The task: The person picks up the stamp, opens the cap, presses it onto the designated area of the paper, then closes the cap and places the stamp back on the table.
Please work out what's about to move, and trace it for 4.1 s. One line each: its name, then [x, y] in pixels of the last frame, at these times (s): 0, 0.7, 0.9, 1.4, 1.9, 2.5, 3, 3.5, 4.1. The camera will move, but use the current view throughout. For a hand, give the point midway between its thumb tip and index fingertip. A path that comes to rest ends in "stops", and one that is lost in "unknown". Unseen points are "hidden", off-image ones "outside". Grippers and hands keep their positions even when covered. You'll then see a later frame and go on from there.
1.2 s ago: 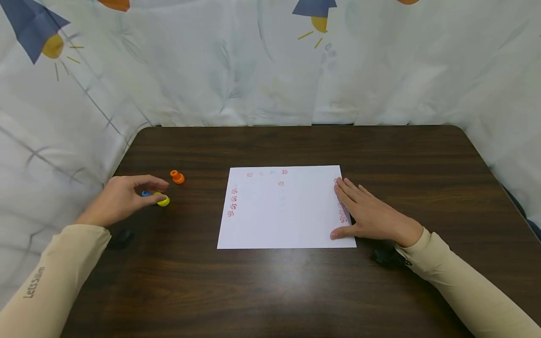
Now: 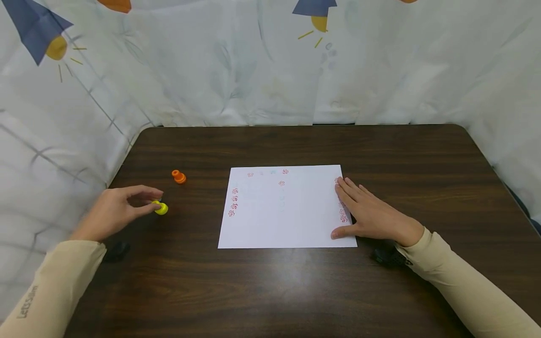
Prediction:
yellow stamp: [160, 207] [166, 204] [169, 203] [169, 202] [170, 203] [170, 203] [170, 201] [177, 196] [193, 184]
yellow stamp cap: [164, 210] [171, 208] [175, 206] [175, 206] [176, 206] [176, 206] [177, 204] [184, 200] [200, 188]
left hand: [146, 204] [156, 205] [160, 203] [161, 202] [163, 204] [162, 204] [164, 201] [168, 197] [184, 184]

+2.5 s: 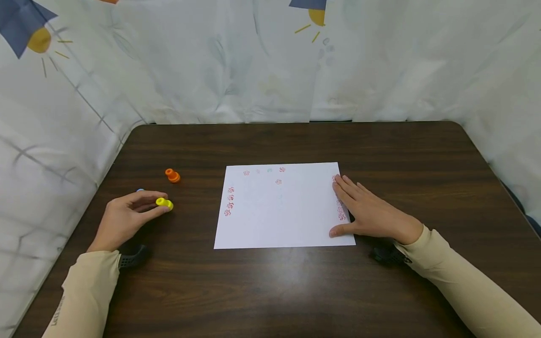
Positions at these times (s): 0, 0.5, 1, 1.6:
yellow stamp: [163, 203] [164, 201] [171, 196] [188, 183]
yellow stamp cap: [170, 207] [171, 204] [178, 200] [195, 187]
left hand: [155, 204] [157, 202] [162, 197] [178, 184]

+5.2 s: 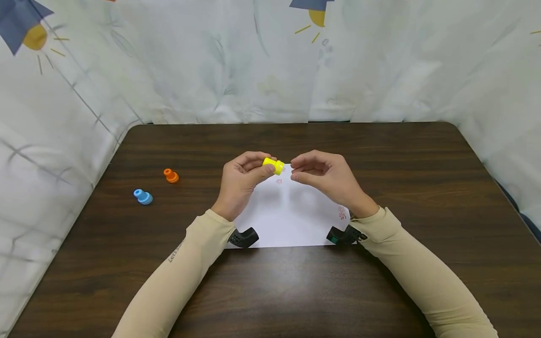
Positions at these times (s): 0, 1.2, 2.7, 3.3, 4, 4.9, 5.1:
yellow stamp: [271, 164] [280, 170] [280, 169] [278, 168] [279, 170] [279, 179] [278, 181]
yellow stamp cap: [280, 168] [288, 174] [289, 172] [290, 172] [298, 164] [304, 157] [305, 157]
left hand: [264, 163] [273, 170] [272, 169] [271, 167] [271, 168] [272, 180] [271, 182]
right hand: [285, 172] [282, 177] [282, 175] [283, 175] [291, 165] [298, 159] [300, 158]

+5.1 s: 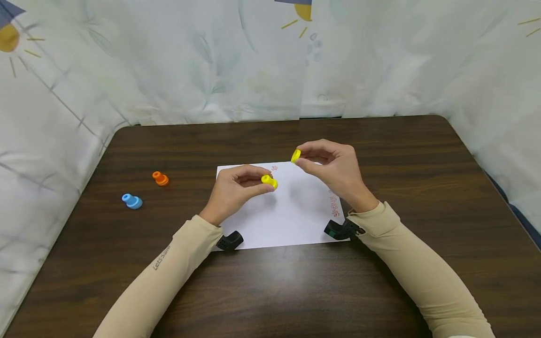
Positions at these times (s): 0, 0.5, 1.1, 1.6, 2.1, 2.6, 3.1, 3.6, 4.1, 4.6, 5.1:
yellow stamp: [270, 181] [267, 188] [270, 196] [272, 202] [272, 206] [274, 208] [274, 209] [273, 211] stops
left hand: [263, 182] [262, 191] [265, 200] [266, 206] [266, 210] [268, 213] [268, 214] [268, 217] stops

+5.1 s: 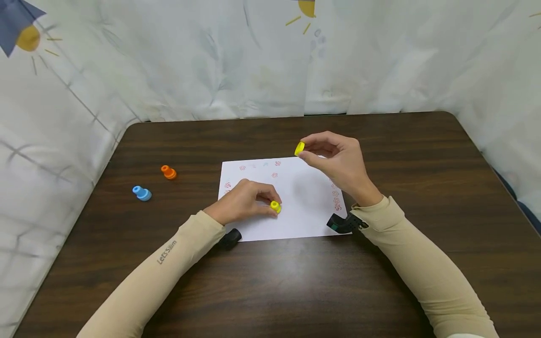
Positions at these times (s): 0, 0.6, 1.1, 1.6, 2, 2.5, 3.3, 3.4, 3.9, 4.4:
yellow stamp: [276, 207] [276, 206] [277, 203] [274, 181] [270, 174] [268, 167] stops
yellow stamp cap: [300, 148] [302, 148] [302, 147] [302, 147] [298, 150] [290, 159] [281, 168] stops
left hand: [270, 214] [270, 214] [271, 210] [268, 185] [263, 176] [261, 168] [260, 163] [261, 164] stops
right hand: [294, 149] [297, 148] [297, 148] [296, 149] [294, 151] [284, 162] [275, 171] stops

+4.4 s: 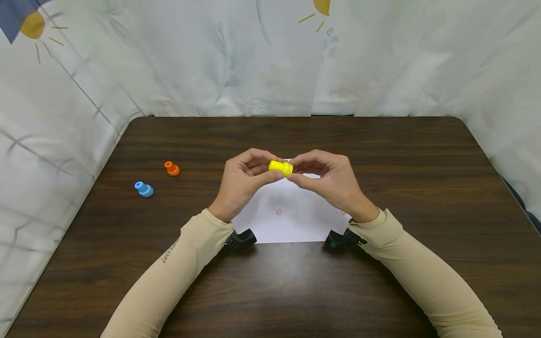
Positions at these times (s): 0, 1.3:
yellow stamp: [279, 167] [262, 160]
yellow stamp cap: [289, 170] [270, 166]
left hand: [272, 167] [255, 159]
right hand: [283, 173] [303, 170]

